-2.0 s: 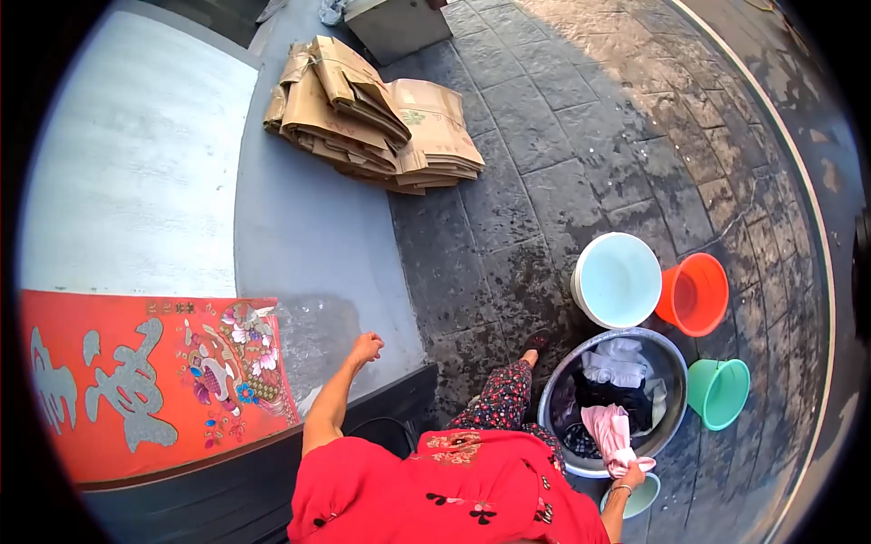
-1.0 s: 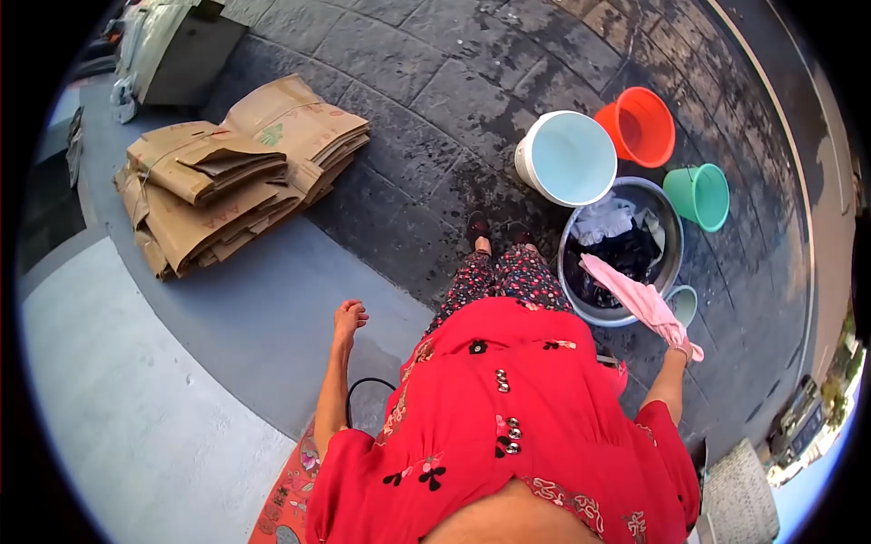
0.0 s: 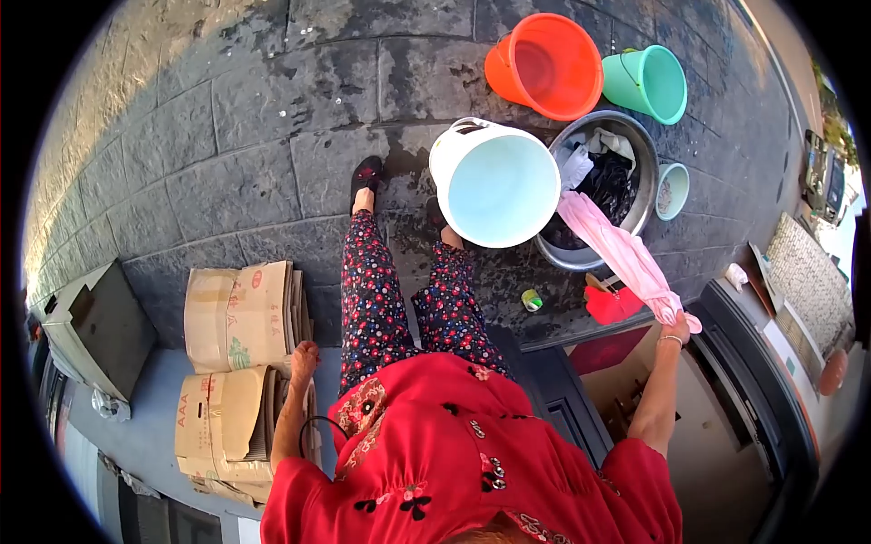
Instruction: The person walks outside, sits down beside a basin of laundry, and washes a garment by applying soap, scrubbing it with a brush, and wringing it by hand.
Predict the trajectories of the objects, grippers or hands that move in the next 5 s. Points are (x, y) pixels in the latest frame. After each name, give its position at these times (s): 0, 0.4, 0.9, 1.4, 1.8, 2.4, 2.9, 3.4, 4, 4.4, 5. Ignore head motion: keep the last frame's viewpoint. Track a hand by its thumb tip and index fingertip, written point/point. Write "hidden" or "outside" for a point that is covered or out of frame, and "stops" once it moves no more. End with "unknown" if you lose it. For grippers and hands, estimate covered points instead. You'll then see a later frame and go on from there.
pink shirt: (623, 256) (618, 261) (617, 273) (626, 297) (639, 316) (670, 314) (693, 295) (695, 286) (708, 253) (672, 229) (647, 210)
left hand: (315, 349)/(318, 349) (268, 332)/(273, 333) (259, 319)/(262, 318) (373, 361)/(368, 355) (419, 359)/(411, 351) (489, 327)/(484, 320) (585, 360)/(577, 355) (606, 296)/(599, 290) (622, 265)/(613, 257) (603, 203)/(586, 187) (627, 190)/(621, 189)
right hand: (679, 308)/(680, 306) (673, 314)/(675, 315) (656, 312)/(660, 312) (625, 296)/(626, 292) (641, 314)/(643, 310) (671, 312)/(671, 312) (692, 298)/(693, 297) (702, 287)/(703, 280) (713, 256)/(712, 247) (684, 237)/(687, 228) (668, 206)/(670, 198)

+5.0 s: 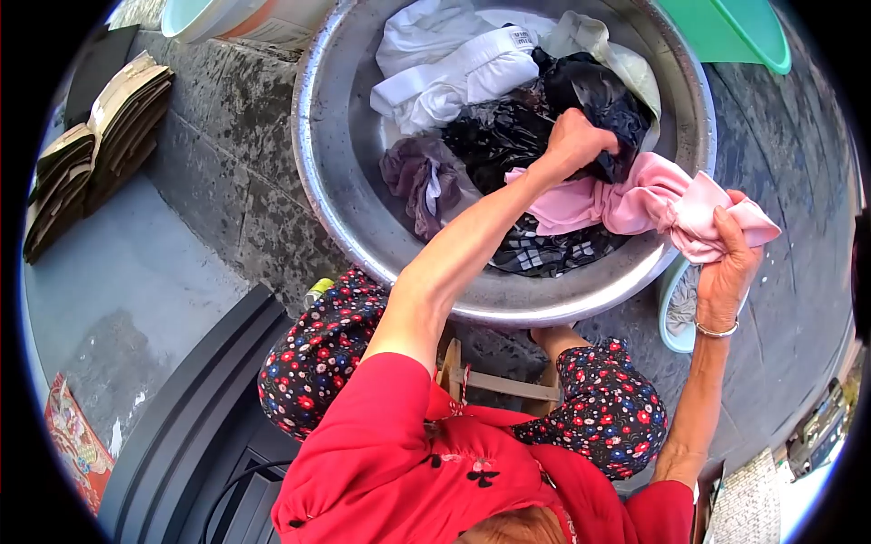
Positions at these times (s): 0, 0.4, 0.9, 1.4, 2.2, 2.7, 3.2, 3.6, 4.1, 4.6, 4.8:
pink shirt: (646, 200) (626, 215) (623, 206) (628, 206) (696, 254) (615, 214) (612, 217) (593, 203) (585, 192) (611, 192) (650, 224)
wooden scrub brush with blue bristles: hidden hidden hidden hidden (467, 75) (520, 90) stops
black garment: (558, 116) (591, 105) stops
white garment: (449, 65) (449, 65) (413, 82) (416, 75) stops
left hand: (610, 147)/(596, 143) (542, 119)/(541, 94) (430, 70)/(414, 51) (512, 81)/(513, 78) (461, 144)/(426, 126) (589, 146)/(606, 180) (576, 155)/(577, 150) (530, 122)/(542, 121) (528, 107)/(532, 108) (585, 146)/(590, 135) (673, 246)/(658, 234)
right hand: (721, 212)/(733, 194) (636, 230)/(646, 221) (632, 245)/(641, 233) (635, 244)/(648, 231) (737, 241)/(736, 209) (650, 201)/(625, 187) (653, 235)/(632, 199) (638, 257)/(631, 201) (629, 249)/(629, 189) (649, 196)/(638, 182) (657, 194)/(643, 199)

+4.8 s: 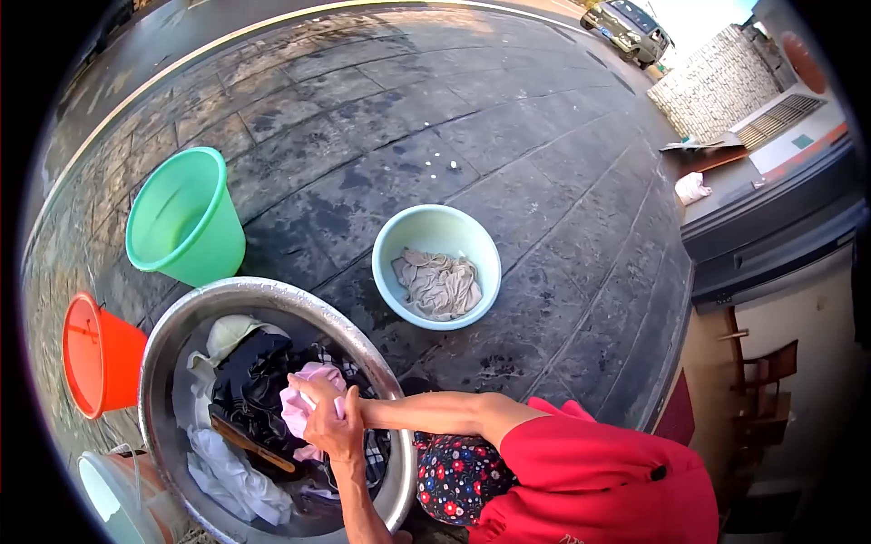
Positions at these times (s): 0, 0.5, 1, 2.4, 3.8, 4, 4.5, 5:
pink shirt: (308, 403) (314, 394) (288, 419) (292, 416) (297, 427) (298, 424) (306, 429) (269, 485)
left hand: (317, 392)/(315, 396) (276, 396)/(287, 408) (238, 426)/(251, 418) (302, 411)/(307, 418) (243, 421)/(256, 422) (244, 417)/(256, 419) (267, 427)/(266, 427) (255, 521)/(250, 519)
right hand: (291, 387)/(293, 400) (290, 406)/(297, 417) (277, 378)/(273, 386) (291, 368)/(294, 381) (292, 383)/(291, 389) (295, 380)/(293, 386) (303, 401)/(296, 398) (245, 455)/(251, 441)

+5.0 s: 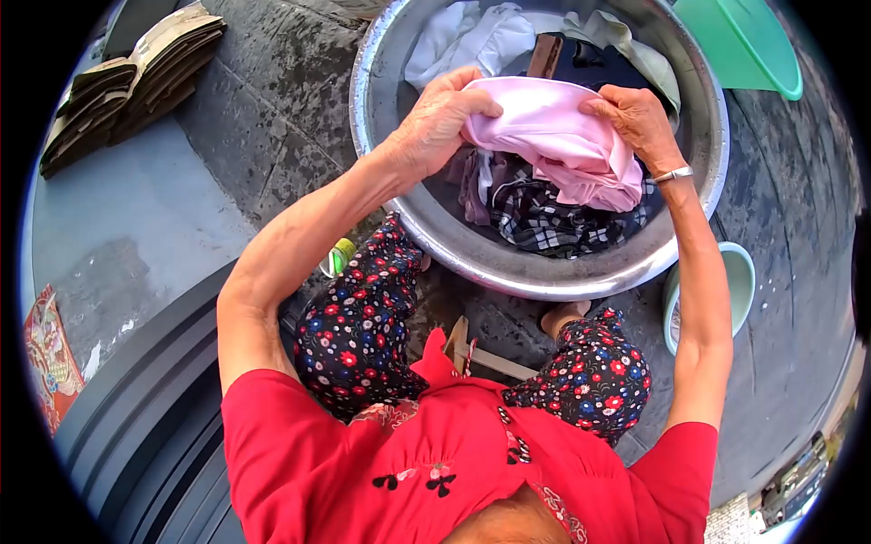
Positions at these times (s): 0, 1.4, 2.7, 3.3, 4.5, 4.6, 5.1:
pink shirt: (558, 139) (398, 118) (407, 116) (395, 119) (393, 120) stops
wooden scrub brush with blue bristles: (544, 57) (537, 61) (324, 129) (363, 45) (387, 42) (364, 57) (386, 48)
left hand: (500, 111)/(496, 102) (344, 110)/(360, 102) (327, 111)/(331, 114) (329, 114)/(338, 109) (322, 115)/(330, 112) (326, 112)/(331, 110) (326, 118)/(331, 117)
right hand: (587, 104)/(598, 112) (535, 87)/(568, 68) (372, 148)/(356, 125) (396, 68)/(385, 50) (423, 62)/(408, 46) (412, 76)/(397, 59) (399, 76)/(415, 65)

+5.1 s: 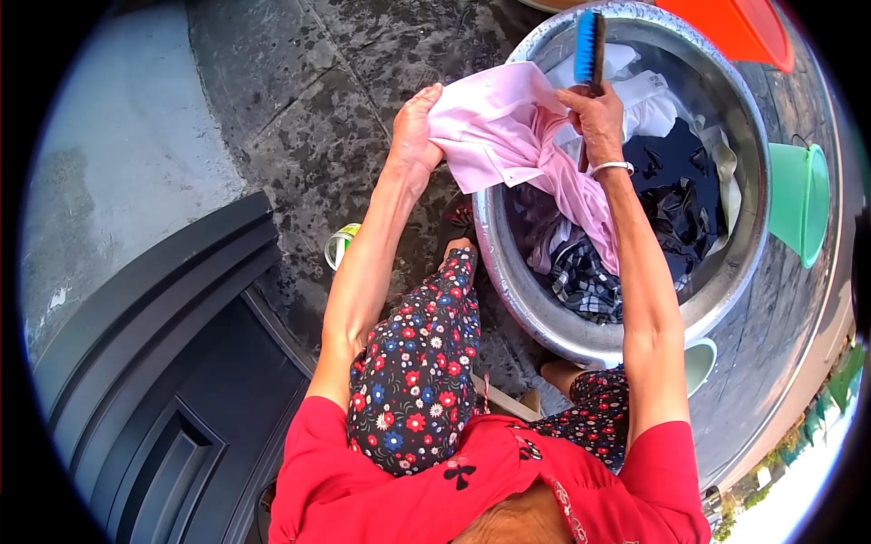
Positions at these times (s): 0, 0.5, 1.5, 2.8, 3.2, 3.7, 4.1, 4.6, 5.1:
pink shirt: (517, 136) (549, 121) (531, 81) (544, 113) (532, 112) (506, 137) (510, 138) (541, 126) (536, 131)
wooden scrub brush with blue bristles: (591, 68) (624, 32) (509, 88) (602, 81) (605, 50) (560, 88) (590, 83) (577, 15) (600, 25)
left hand: (436, 84)/(442, 87) (473, 128)/(478, 107) (464, 115)/(468, 114) (462, 119)/(461, 116) (447, 115)/(445, 109) (464, 118)/(457, 105) (445, 111)/(436, 108) (460, 93)/(465, 93) (469, 95)/(466, 96)
right hand: (561, 95)/(577, 92) (586, 39)/(599, 31) (525, 106)/(516, 80) (611, 87)/(610, 79) (582, 53)/(592, 49) (532, 108)/(538, 96) (560, 97)/(572, 89) (574, 12)/outside (579, 36)/(588, 13)

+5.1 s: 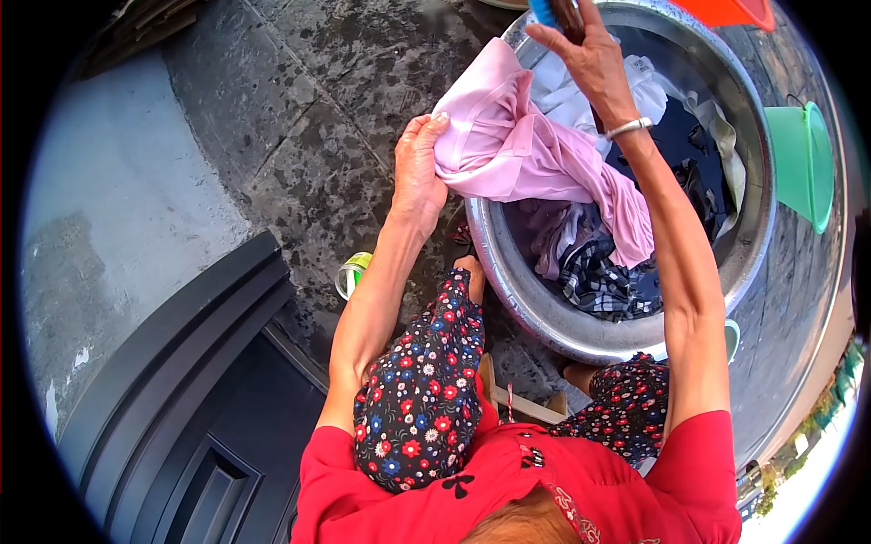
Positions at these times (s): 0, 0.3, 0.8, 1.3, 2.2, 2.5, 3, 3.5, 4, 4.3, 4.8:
pink shirt: (517, 141) (488, 154) (499, 145) (539, 165) (706, 298) (709, 307) (713, 299) (677, 273) (674, 275) (703, 303) (724, 288)
wooden scrub brush with blue bristles: (563, 16) (483, 102) (512, 82) (638, 124) stops
left hand: (442, 116)/(440, 117) (437, 119)/(441, 115) (431, 116)/(435, 113) (505, 124)/(509, 114) (710, 244)/(706, 239) (711, 272)/(707, 257) (735, 271)/(732, 265) (730, 297)/(718, 292) (719, 305)/(711, 300) (738, 284)/(721, 272) (761, 264)/(761, 256)
right hand: (542, 34)/(548, 6) (502, 126)/(488, 97) (533, 114)/(528, 82) (559, 118)/(568, 60) (751, 321)/(736, 300) (747, 327)/(737, 309) (750, 315)/(744, 296) (720, 289)/(713, 292) (705, 286)/(700, 295) (734, 292)/(734, 286) (703, 313)/(698, 299)

